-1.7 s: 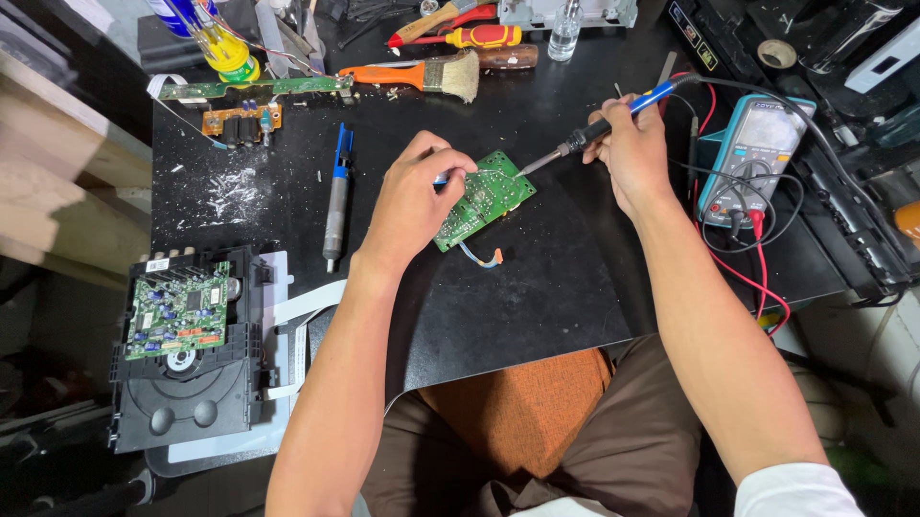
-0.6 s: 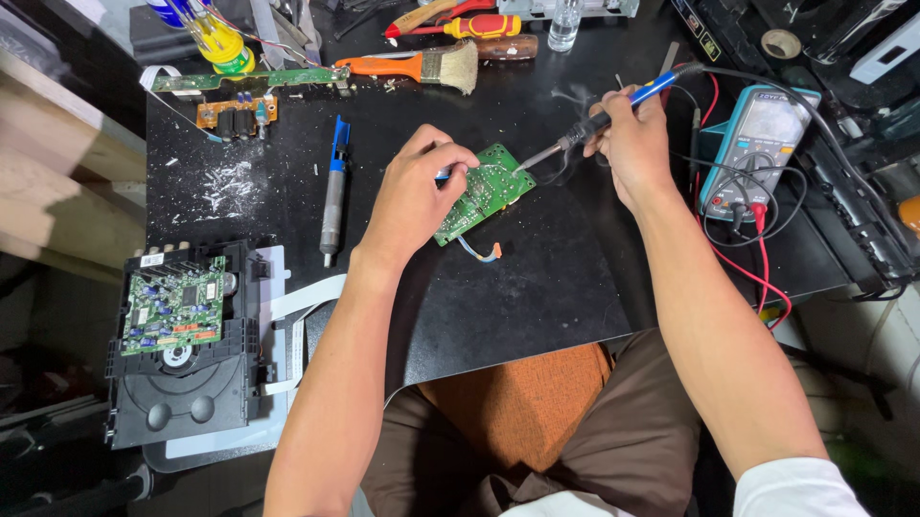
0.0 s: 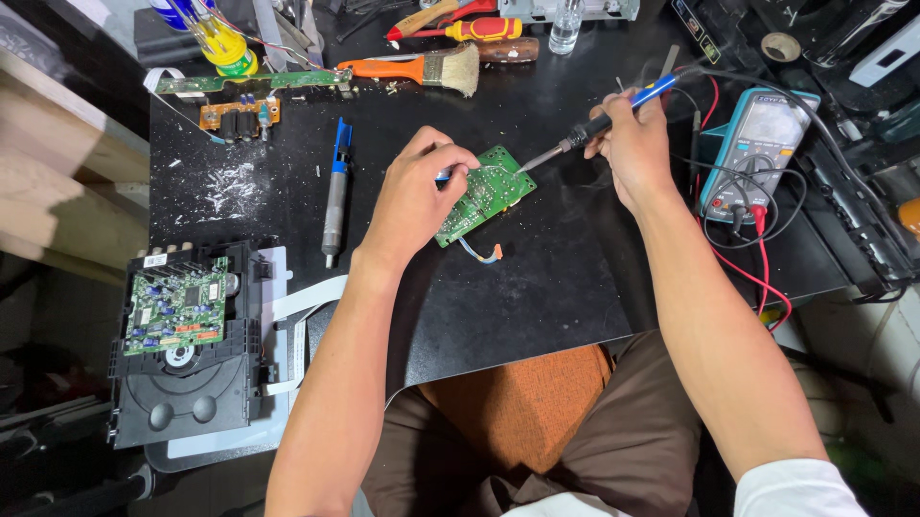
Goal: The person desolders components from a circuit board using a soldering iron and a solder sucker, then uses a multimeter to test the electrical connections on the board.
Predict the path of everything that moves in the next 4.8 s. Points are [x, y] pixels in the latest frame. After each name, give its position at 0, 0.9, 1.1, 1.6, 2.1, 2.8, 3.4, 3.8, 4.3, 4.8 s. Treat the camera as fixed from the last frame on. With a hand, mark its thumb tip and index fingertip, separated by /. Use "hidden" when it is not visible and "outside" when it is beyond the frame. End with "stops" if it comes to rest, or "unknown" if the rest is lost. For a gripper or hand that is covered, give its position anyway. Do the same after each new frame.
blue solder wire spool: [443, 175] [432, 177] [433, 177] [433, 178] [432, 179] [402, 152] [411, 167] [411, 167] hidden hidden
blue and silver solder sucker: [336, 192] [336, 192] [336, 192] [336, 192] [336, 192] [336, 192] [341, 127] [339, 153] [410, 131] [409, 129]
left hand: [465, 171]/[471, 163] [456, 175]/[463, 167] [459, 176]/[465, 167] [457, 176]/[464, 168] [457, 176]/[464, 168] [400, 152]/[405, 136] [373, 159]/[361, 134] [347, 162]/[327, 135] [391, 108]/[419, 92] [388, 119]/[377, 93]
right hand: [612, 99]/[616, 99] [601, 98]/[606, 102] [598, 99]/[603, 102] [597, 100]/[604, 102] [597, 100]/[603, 103] [614, 90]/[616, 95] [614, 92]/[617, 97] [618, 83]/[618, 91] [611, 97]/[625, 89] [605, 115]/[623, 121]

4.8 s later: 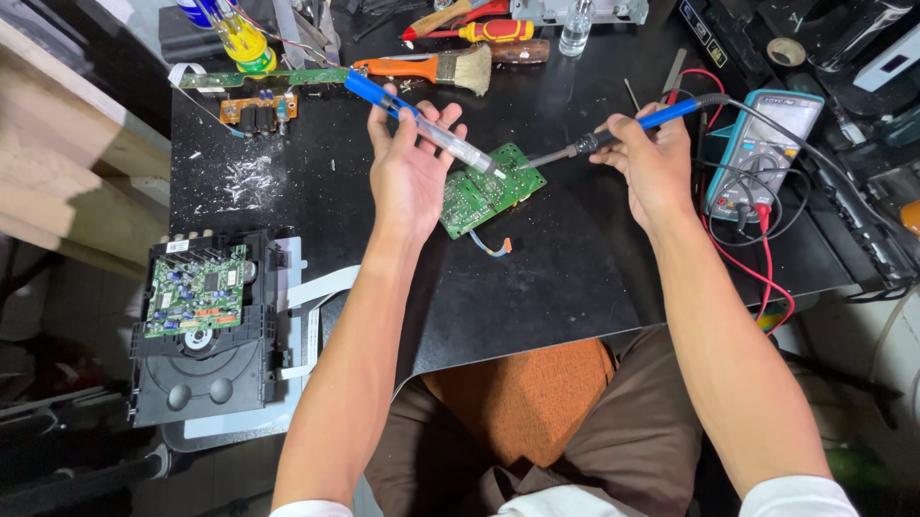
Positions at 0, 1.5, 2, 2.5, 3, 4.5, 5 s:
blue and silver solder sucker: [424, 126] [411, 121] [413, 121] [414, 119] [415, 118] [438, 114] [296, 122]
left hand: [402, 116]/[391, 92] [393, 103]/[398, 94] [398, 102]/[402, 92] [400, 102]/[407, 89] [402, 101]/[410, 92] [439, 97]/[434, 74] [219, 111]/[310, 120]
right hand: [615, 116]/[632, 122] [607, 122]/[624, 134] [604, 123]/[619, 137] [602, 123]/[620, 138] [602, 123]/[620, 137] [609, 120]/[624, 136] [622, 121]/[638, 123]

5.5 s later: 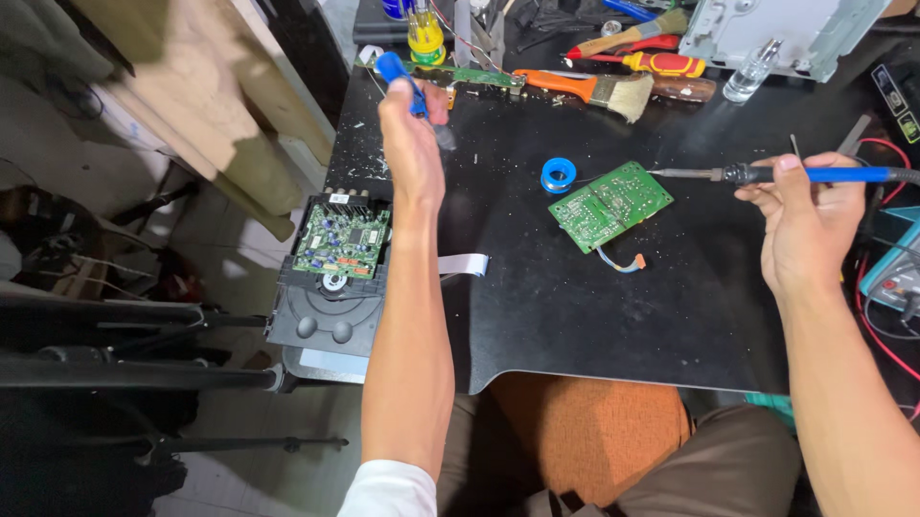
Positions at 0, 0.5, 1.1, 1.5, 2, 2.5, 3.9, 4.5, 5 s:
blue and silver solder sucker: [417, 105] [473, 95] [589, 124] [592, 127] [594, 126] [605, 128] [432, 97] [475, 94] [594, 126]
left hand: [397, 83]/[425, 99] [430, 75]/[467, 83] [588, 106]/[572, 96] [586, 109]/[578, 103] [594, 110]/[583, 90] [607, 113]/[597, 99] [393, 72]/[432, 90] [462, 76]/[476, 82] [594, 111]/[585, 97]
right hand: [785, 166]/[807, 168] [778, 160]/[797, 168] [778, 158]/[791, 169] [777, 155]/[787, 170] [774, 154]/[789, 169] [772, 155]/[788, 169] [799, 156]/[821, 166] [788, 161]/[809, 170] [782, 160]/[795, 173]

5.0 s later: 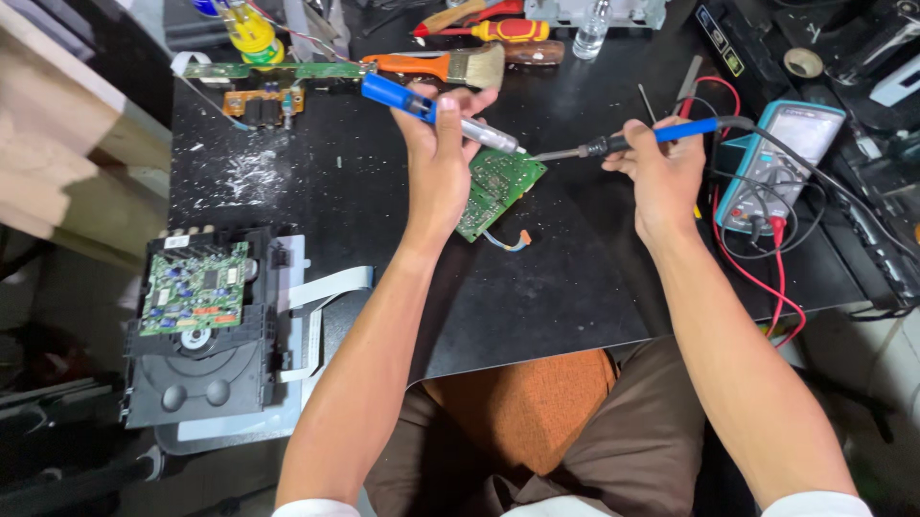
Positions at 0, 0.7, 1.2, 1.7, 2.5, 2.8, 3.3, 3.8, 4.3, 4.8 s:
blue-handled soldering iron: [621, 142] [620, 141] [619, 142] [620, 142] [625, 137] [640, 115] [631, 105] [627, 50] [616, 80] [612, 77]
blue and silver solder sucker: [443, 118] [445, 119] [456, 121] [457, 121] [467, 120] [383, 97] [401, 162] [392, 187] stops
green and brown circuit board with short cable: [492, 188] [492, 188] [492, 188] [492, 188] [492, 188] [492, 188] [492, 188] [504, 176] [509, 151] [508, 152]
left hand: [445, 101]/[436, 87] [448, 100]/[440, 93] [462, 102]/[454, 92] [465, 101]/[460, 96] [475, 102]/[467, 89] [382, 77]/[366, 46] [419, 159]/[391, 135] [519, 211]/[498, 134] [485, 137]/[515, 119] [489, 144]/[514, 123]
right hand: [635, 121]/[648, 132] [632, 119]/[649, 128] [629, 120]/[650, 129] [631, 120]/[649, 131] [643, 116]/[657, 123] [661, 105]/[650, 100] [604, 97]/[609, 74] [599, 65]/[598, 41] [537, 120]/[575, 99] [529, 126]/[568, 110]

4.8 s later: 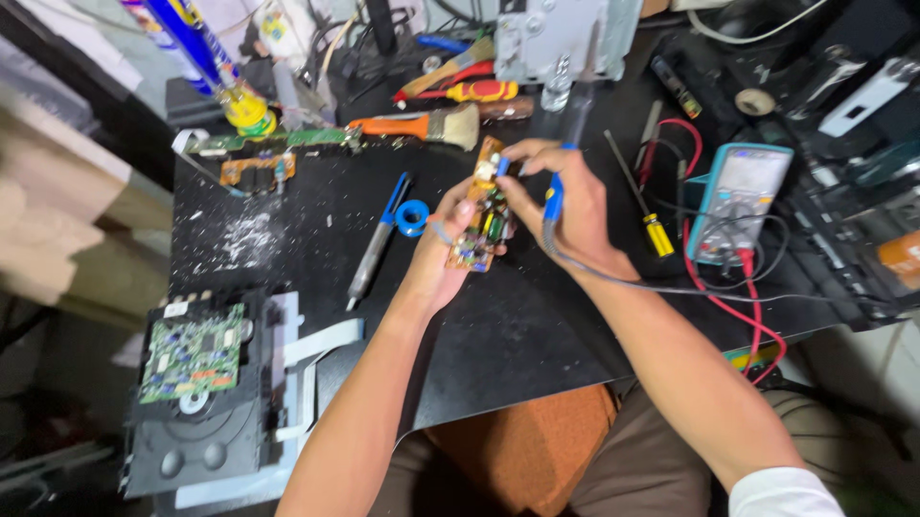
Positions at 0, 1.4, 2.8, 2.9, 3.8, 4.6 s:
blue-handled soldering iron: [571, 138] [568, 147] [568, 150] [570, 149] [590, 140] [598, 128]
green and brown circuit board with short cable: [484, 205] [492, 214] [491, 216] [491, 216] [496, 199] [485, 181]
left hand: [465, 201]/[488, 178] [482, 213]/[485, 184] [475, 209]/[489, 191] [474, 209]/[488, 191] [525, 239]/[464, 167] [499, 220]/[460, 161]
right hand: [500, 182]/[533, 168] [504, 185]/[545, 176] [506, 187]/[544, 185] [506, 187]/[546, 182] [516, 181]/[560, 164] [573, 157]/[581, 138]

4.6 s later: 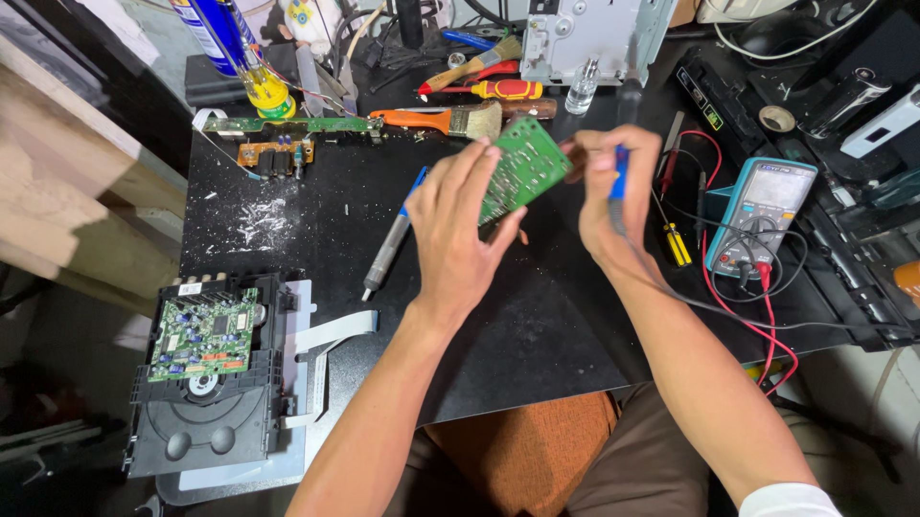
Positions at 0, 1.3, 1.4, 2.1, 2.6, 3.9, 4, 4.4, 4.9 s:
blue-handled soldering iron: [625, 129] [610, 144] [611, 143] [610, 148] stops
green and brown circuit board with short cable: [515, 174] [471, 160] [472, 159] [476, 168] stops
left hand: [521, 215]/[491, 153] [482, 202]/[438, 135] [483, 202]/[440, 135] [483, 208]/[454, 143] [485, 212]/[457, 148] stops
right hand: [600, 157]/[607, 140] [630, 124]/[608, 135] [630, 124]/[606, 134] [629, 125]/[605, 139] [629, 122]/[605, 140] [624, 127]/[605, 142] stops

